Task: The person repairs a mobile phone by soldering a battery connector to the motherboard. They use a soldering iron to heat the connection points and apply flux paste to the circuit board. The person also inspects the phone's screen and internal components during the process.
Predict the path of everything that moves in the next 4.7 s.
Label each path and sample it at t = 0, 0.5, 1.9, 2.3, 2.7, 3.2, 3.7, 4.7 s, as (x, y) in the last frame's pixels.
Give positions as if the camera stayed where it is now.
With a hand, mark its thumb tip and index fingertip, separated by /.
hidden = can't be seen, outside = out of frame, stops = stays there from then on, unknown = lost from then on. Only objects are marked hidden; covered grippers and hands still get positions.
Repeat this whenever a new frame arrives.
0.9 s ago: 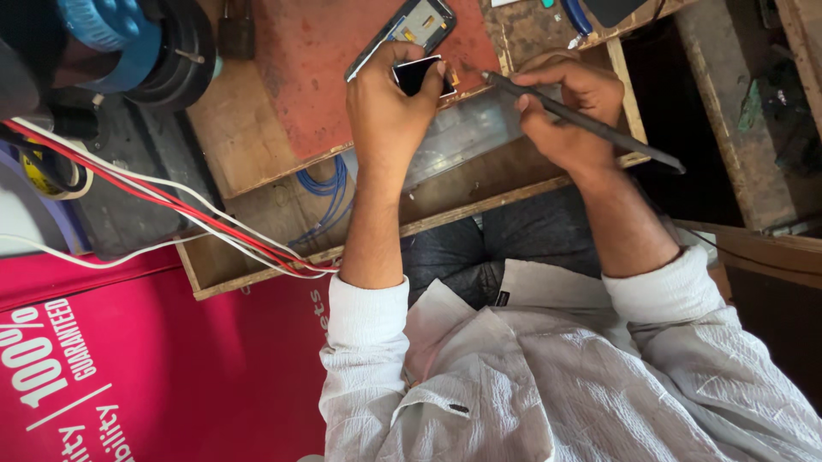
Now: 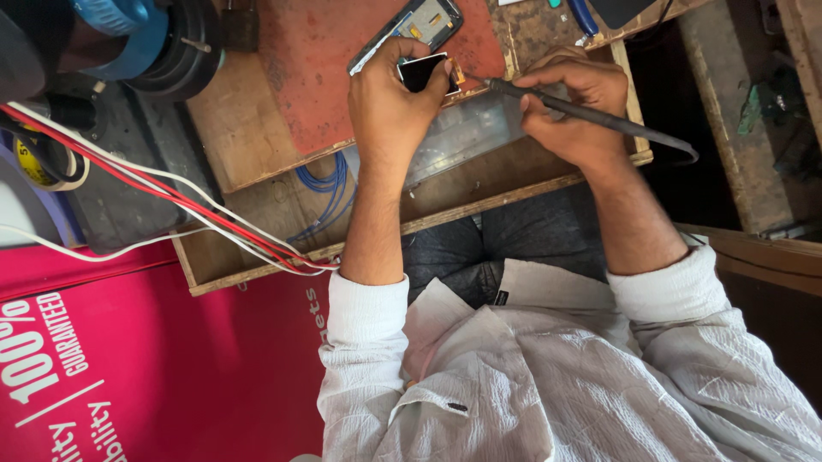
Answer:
small phone LCD screen with orange ribbon: (426, 74) (426, 74) (599, 110) (617, 132) (703, 147) hidden hidden hidden
wooden drawer: (424, 195) (424, 195) (424, 195) (424, 195) (424, 195) (424, 195) (424, 195) (397, 190)
left hand: (447, 62)/(423, 53) (447, 63)/(421, 56) (598, 85)/(605, 67) (619, 106)/(629, 87) (721, 141)/(726, 84) (509, 136)/(511, 100) (409, 130)/(393, 116) (344, 236)/(352, 236)

